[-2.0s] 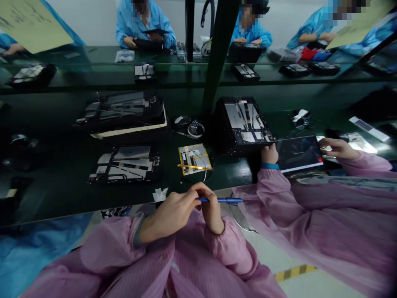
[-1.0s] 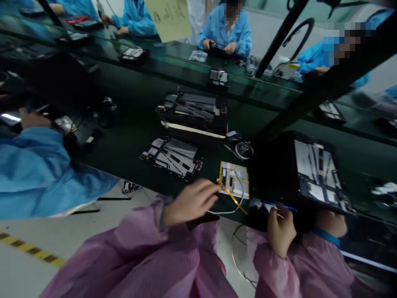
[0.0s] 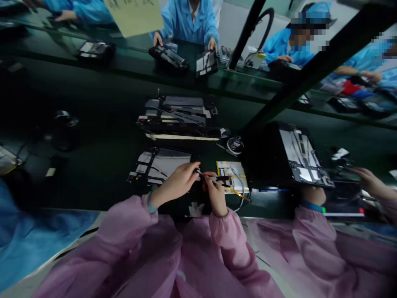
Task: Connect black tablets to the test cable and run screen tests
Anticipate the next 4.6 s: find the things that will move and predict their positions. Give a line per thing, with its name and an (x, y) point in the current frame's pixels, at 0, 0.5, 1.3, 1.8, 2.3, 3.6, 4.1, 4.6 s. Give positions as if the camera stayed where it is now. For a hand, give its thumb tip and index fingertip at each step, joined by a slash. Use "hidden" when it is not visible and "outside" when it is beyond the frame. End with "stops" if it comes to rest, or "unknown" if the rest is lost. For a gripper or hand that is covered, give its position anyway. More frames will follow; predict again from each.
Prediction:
black tablet: (163, 168) (163, 168) (163, 168) (169, 171) (179, 171) (171, 176) (178, 174) (166, 170)
orange flex test cable: (234, 191) (233, 188) (234, 195) (234, 195) (234, 195) (234, 195) (234, 195) (228, 182)
left hand: (197, 174)/(201, 164) (227, 176)/(228, 177) (174, 167)/(180, 156) (141, 188)/(145, 175) (144, 179)/(147, 174) (146, 198)/(144, 179) (190, 178)/(194, 167) (216, 178)/(220, 177)
right hand: (205, 175)/(202, 175) (240, 185)/(237, 182) (205, 178)/(201, 165) (206, 178)/(200, 167) unknown

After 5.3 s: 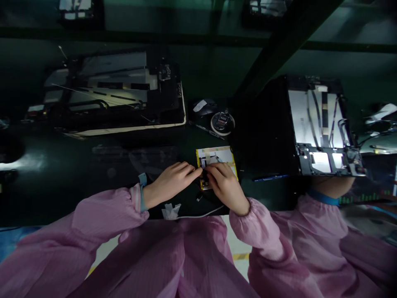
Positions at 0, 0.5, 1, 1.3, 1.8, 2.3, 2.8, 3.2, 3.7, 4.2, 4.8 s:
orange flex test cable: (203, 176) (203, 176) (202, 176) (203, 176) (201, 175) (220, 195) (223, 195) (206, 201) (202, 192) (198, 185) (198, 183)
left hand: (190, 175)/(200, 171) (192, 174)/(198, 172) (192, 174)/(198, 172) (193, 175)/(199, 173) (193, 174)/(198, 175) (205, 184)/(205, 181) (216, 192)/(220, 193) (194, 204)/(198, 201) (197, 194)/(199, 193) (194, 188)/(195, 192) (195, 188)/(194, 192)
right hand: (210, 174)/(203, 170) (209, 175)/(203, 172) (209, 175)/(203, 172) (208, 175)/(203, 172) (207, 178)/(199, 171) (239, 182)/(229, 174) (229, 202)/(221, 198) (214, 207)/(208, 209) (205, 194)/(198, 189) (201, 187)/(197, 188) (203, 190)/(197, 191)

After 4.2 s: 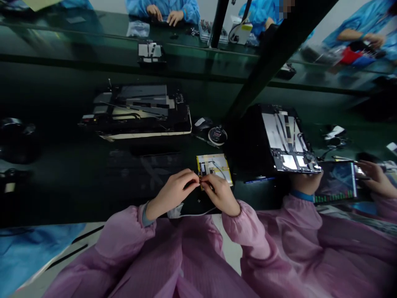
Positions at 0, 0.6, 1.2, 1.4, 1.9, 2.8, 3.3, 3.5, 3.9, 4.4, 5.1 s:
black tablet: (146, 171) (146, 171) (146, 171) (146, 171) (146, 171) (146, 171) (149, 174) (150, 172) (146, 170) (144, 171) (154, 170)
orange flex test cable: (200, 180) (199, 180) (199, 179) (199, 179) (199, 179) (198, 177) (209, 181) stops
left hand: (198, 182)/(198, 185) (198, 183)/(198, 186) (199, 183)/(199, 186) (199, 183)/(198, 186) (198, 181)/(198, 184) (194, 183)/(196, 186) (139, 184)/(140, 175) (112, 183)/(109, 174) (89, 180)/(98, 170) (90, 174)/(95, 169) (93, 173)/(103, 167)
right hand: (203, 182)/(199, 184) (204, 184)/(200, 185) (203, 185)/(199, 186) (204, 185)/(199, 186) (201, 184)/(197, 185) (221, 163)/(215, 160) (215, 165)/(212, 160) (228, 163)/(224, 154) (156, 199)/(149, 189) (153, 199)/(147, 188) (160, 208)/(152, 199)

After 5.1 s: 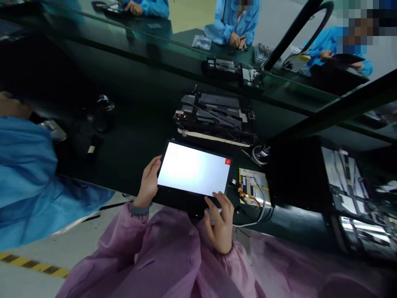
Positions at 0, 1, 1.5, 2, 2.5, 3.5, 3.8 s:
right hand: (209, 210)/(205, 199) (201, 173)/(198, 158) (170, 141)/(171, 143) (183, 178)/(179, 178) (210, 240)/(203, 241) (225, 214)/(230, 200) (224, 213)/(227, 200)

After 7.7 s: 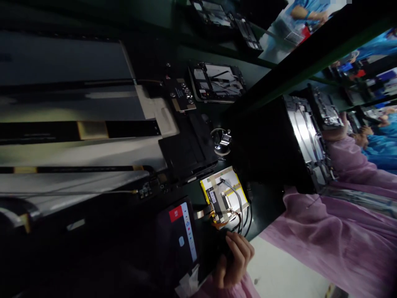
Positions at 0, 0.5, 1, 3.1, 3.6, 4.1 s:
black tablet: hidden hidden (112, 273) hidden (118, 244) (126, 241)
black cable with small plug: hidden hidden hidden (207, 226) (205, 218) (204, 219)

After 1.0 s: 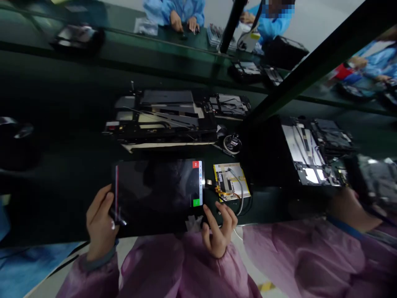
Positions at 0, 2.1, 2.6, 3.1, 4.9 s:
black tablet: (158, 192) hidden (160, 187) (164, 186) (175, 185)
right hand: (206, 221)/(203, 206) (218, 184)/(214, 182) (214, 183)/(212, 183) (213, 183)/(210, 184) (242, 184)/(237, 179)

